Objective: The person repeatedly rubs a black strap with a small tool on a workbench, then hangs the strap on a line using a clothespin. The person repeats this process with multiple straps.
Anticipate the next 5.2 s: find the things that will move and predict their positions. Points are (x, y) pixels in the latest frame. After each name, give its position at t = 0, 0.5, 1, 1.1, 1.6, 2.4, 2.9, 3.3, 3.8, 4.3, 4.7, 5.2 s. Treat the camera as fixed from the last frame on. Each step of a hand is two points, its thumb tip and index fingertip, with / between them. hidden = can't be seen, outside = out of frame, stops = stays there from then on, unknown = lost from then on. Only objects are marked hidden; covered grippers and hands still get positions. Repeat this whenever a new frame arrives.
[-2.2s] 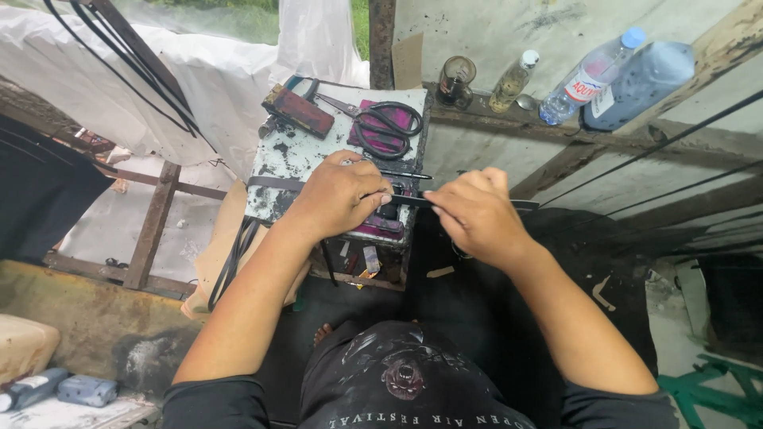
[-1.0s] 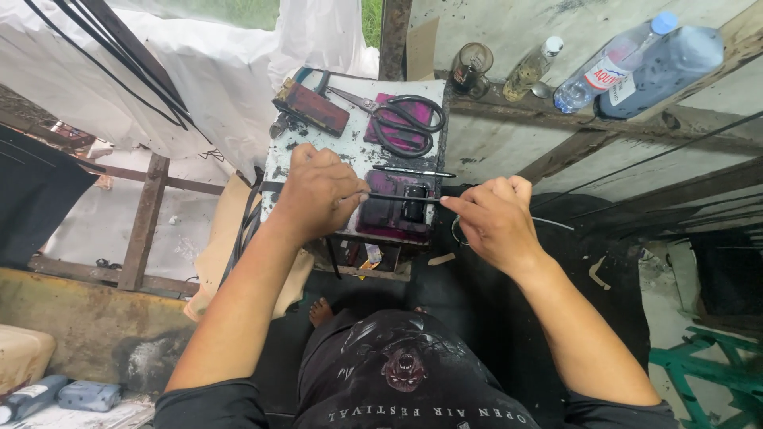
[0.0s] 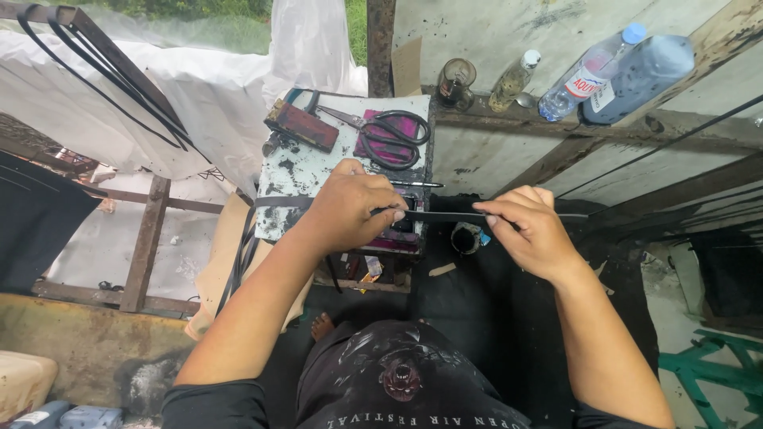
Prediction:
black strap: (423, 213) (385, 204) (371, 209) (376, 209) (413, 213) (432, 216) (358, 203) (340, 207) (381, 212) (425, 219) (448, 220) (439, 215)
left hand: (401, 211)/(401, 209) (351, 206)/(356, 202) (331, 203)/(329, 201) (337, 202)/(334, 200) (380, 207)/(377, 206) (415, 213)/(415, 209) (304, 205)/(307, 199) (287, 203)/(290, 199) (331, 208)/(332, 205) (377, 213)/(379, 211) (401, 214)/(400, 212) (404, 211)/(409, 205)
right hand: (489, 216)/(478, 211) (445, 209)/(435, 209) (433, 217)/(415, 213) (438, 216)/(419, 213) (478, 220)/(460, 218) (469, 216)/(457, 214) (427, 211)/(414, 209) (404, 215)/(393, 215) (448, 222)/(435, 219) (492, 230)/(482, 225) (513, 228)/(502, 226) (481, 217)/(467, 212)

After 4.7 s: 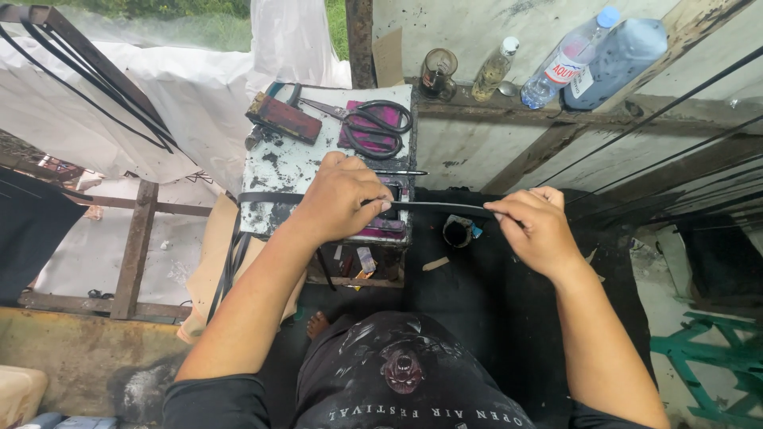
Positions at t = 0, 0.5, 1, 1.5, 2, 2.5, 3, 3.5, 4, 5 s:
black strap: (435, 206) (426, 201) (352, 192) (364, 195) (410, 197) (437, 198) (435, 197) (356, 190) (350, 193) (427, 197)
left hand: (388, 202)/(388, 200) (390, 198)/(396, 193) (299, 192)/(297, 186) (315, 192)/(313, 187) (362, 190)/(360, 189) (388, 194)/(387, 192) (408, 193)/(407, 190) (299, 191)/(299, 186) (295, 193)/(294, 189) (375, 192)/(375, 192)
right hand: (499, 213)/(489, 210) (467, 202)/(453, 197) (421, 196)/(404, 194) (430, 199)/(415, 197) (475, 205)/(462, 202) (500, 205)/(487, 203) (469, 197)/(455, 190) (427, 190)/(412, 190) (413, 197)/(401, 194) (491, 203)/(480, 201)

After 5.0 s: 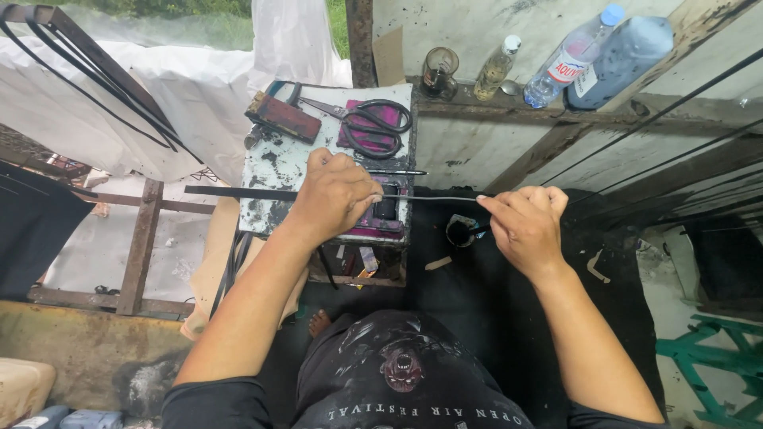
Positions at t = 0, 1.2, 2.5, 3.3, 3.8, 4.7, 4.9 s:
black strap: (429, 198) (377, 194) (394, 197) (443, 204) (430, 205) (368, 197) (384, 199)
left hand: (377, 193)/(377, 193) (317, 194)/(319, 187) (341, 196)/(340, 191) (394, 200)/(393, 197) (393, 197)/(400, 195) (310, 194)/(309, 191) (326, 193)/(325, 193)
right hand: (493, 205)/(482, 203) (439, 197)/(426, 193) (455, 202)/(443, 202) (505, 206)/(491, 202) (470, 208)/(456, 200) (432, 202)/(417, 200) (446, 205)/(433, 202)

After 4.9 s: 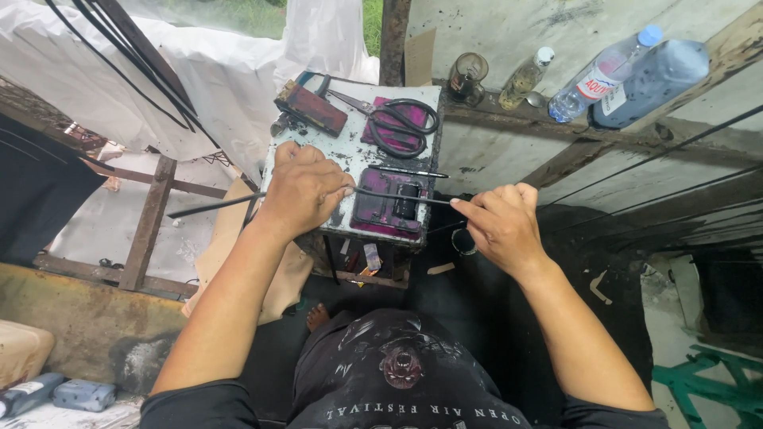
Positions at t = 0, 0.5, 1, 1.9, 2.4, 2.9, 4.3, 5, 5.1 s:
black strap: (408, 198) (451, 205) (472, 212) (413, 193) (384, 188) (404, 193) (491, 213) (419, 188) (409, 188)
left hand: (351, 187)/(350, 187) (395, 193)/(395, 193) (418, 192)/(418, 189) (336, 182)/(340, 176) (316, 178)/(313, 175) (338, 184)/(335, 183) (430, 190)/(424, 191) (330, 177)/(334, 167) (323, 178)/(327, 170)
right hand: (470, 210)/(457, 206) (513, 220)/(499, 216) (522, 223)/(511, 215) (469, 208)/(457, 200) (441, 199)/(427, 195) (463, 201)/(448, 198) (521, 210)/(501, 206) (475, 202)/(462, 195) (468, 201)/(455, 195)

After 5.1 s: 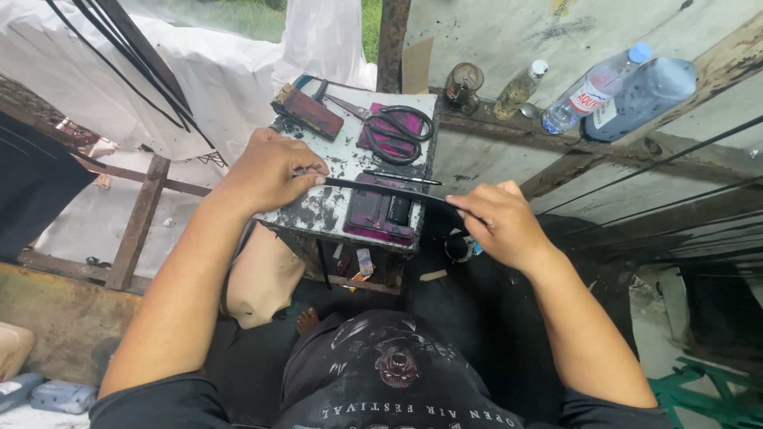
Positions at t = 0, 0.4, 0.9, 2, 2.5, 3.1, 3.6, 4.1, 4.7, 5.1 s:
black strap: (405, 194) (393, 196) (420, 202) (480, 216) (489, 220) (522, 226) (538, 201) (507, 190) (530, 188) (554, 246)
left hand: (320, 182)/(324, 174) (315, 182)/(306, 181) (341, 183)/(338, 182) (388, 197)/(391, 193) (396, 197)/(398, 196) (425, 202)/(421, 213) (425, 191)/(419, 193) (402, 191)/(403, 190) (421, 200)/(425, 205) (431, 218)/(444, 226)
right hand: (463, 209)/(450, 202) (451, 208)/(437, 204) (479, 213)/(465, 210) (532, 231)/(521, 228) (546, 237)/(535, 234) (582, 249)/(567, 239) (602, 236)/(591, 226) (565, 216)/(555, 212) (581, 229)/(572, 220) (601, 284)/(587, 276)

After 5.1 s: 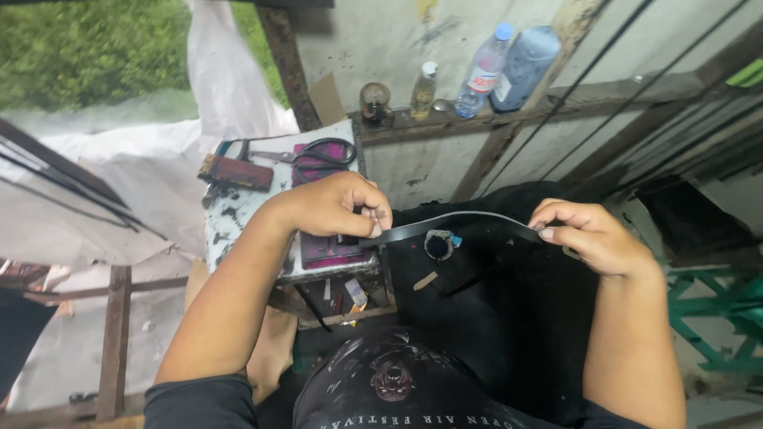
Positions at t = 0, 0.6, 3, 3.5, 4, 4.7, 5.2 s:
black strap: (489, 214) (534, 250) outside outside outside outside outside
left hand: (372, 229)/(387, 232) (455, 211)/(459, 213) unknown
right hand: (544, 233)/(531, 231) (566, 260)/(549, 261) outside outside outside outside outside

